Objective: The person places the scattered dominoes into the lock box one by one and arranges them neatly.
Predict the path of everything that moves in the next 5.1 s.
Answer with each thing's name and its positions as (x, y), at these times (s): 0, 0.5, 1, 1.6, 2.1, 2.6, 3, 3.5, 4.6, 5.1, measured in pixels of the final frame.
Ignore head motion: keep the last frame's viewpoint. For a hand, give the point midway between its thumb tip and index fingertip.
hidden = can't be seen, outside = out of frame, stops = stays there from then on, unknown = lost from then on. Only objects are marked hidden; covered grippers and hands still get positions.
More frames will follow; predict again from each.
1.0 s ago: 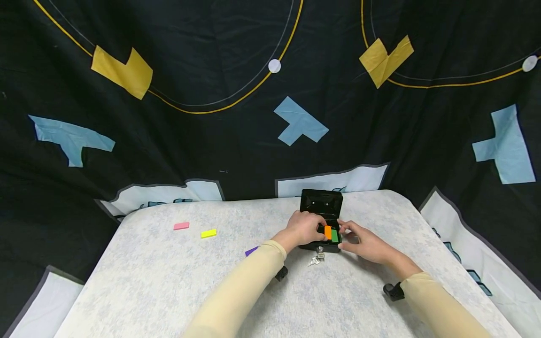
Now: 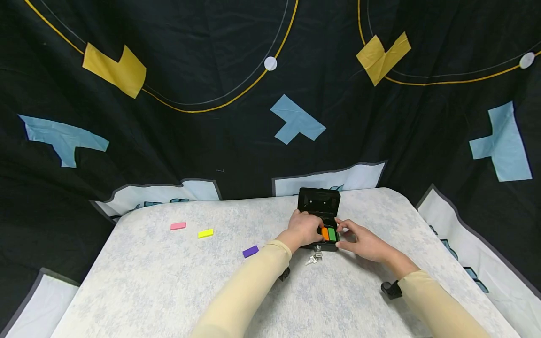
left hand: (316, 233) (316, 233) (316, 233) (317, 232) (318, 225) (305, 220) (287, 221) (267, 224) (244, 236) (230, 241)

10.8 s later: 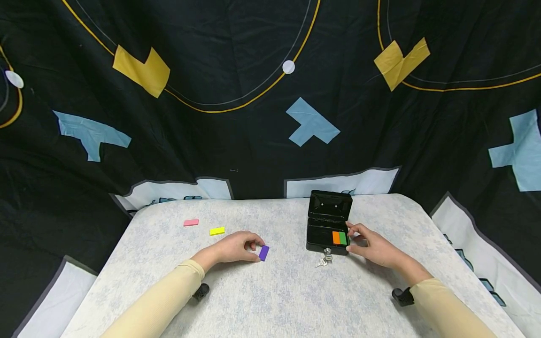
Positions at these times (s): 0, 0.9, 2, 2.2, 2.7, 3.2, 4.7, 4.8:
purple domino: (264, 253) (272, 242) (293, 238) (294, 238) (299, 237) (310, 234) (325, 228) (326, 229)
left hand: (255, 252) (263, 242) (284, 238) (285, 238) (291, 237) (300, 234) (317, 227) (317, 228)

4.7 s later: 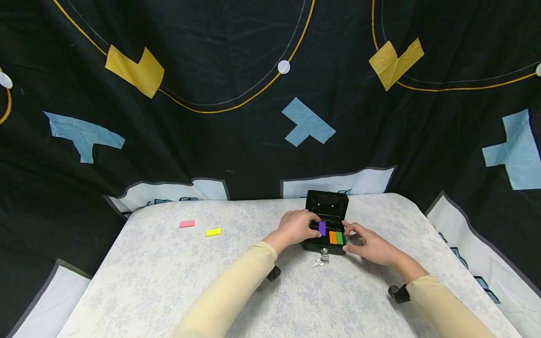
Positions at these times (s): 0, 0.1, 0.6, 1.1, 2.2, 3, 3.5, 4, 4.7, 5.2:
left hand: (313, 227) (314, 228) (315, 231) (315, 232) (316, 235) (317, 236) (317, 236) (319, 232) (312, 226) (296, 222)

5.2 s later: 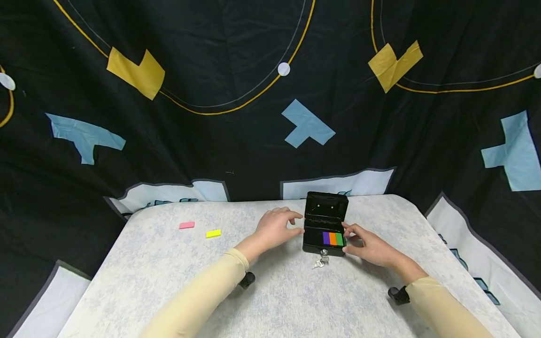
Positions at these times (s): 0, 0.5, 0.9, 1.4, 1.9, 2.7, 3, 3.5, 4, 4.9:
left hand: (296, 223) (270, 224) (249, 226) (226, 227) (207, 228) (202, 234) (201, 237) (209, 240) (211, 235) (212, 235)

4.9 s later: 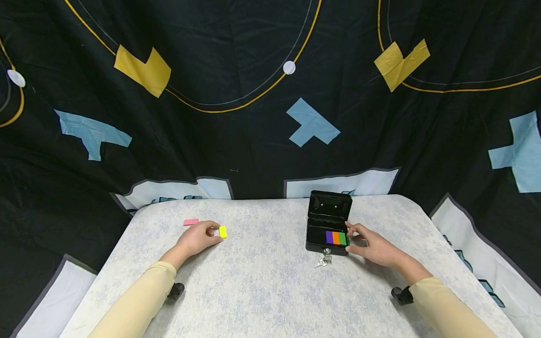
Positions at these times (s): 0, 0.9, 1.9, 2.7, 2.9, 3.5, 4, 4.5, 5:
yellow domino: (223, 232) (223, 232) (224, 232) (227, 231) (230, 230) (243, 229) (255, 228) (268, 226) (278, 225)
left hand: (215, 232) (216, 232) (216, 233) (220, 232) (222, 231) (235, 230) (246, 229) (259, 226) (268, 226)

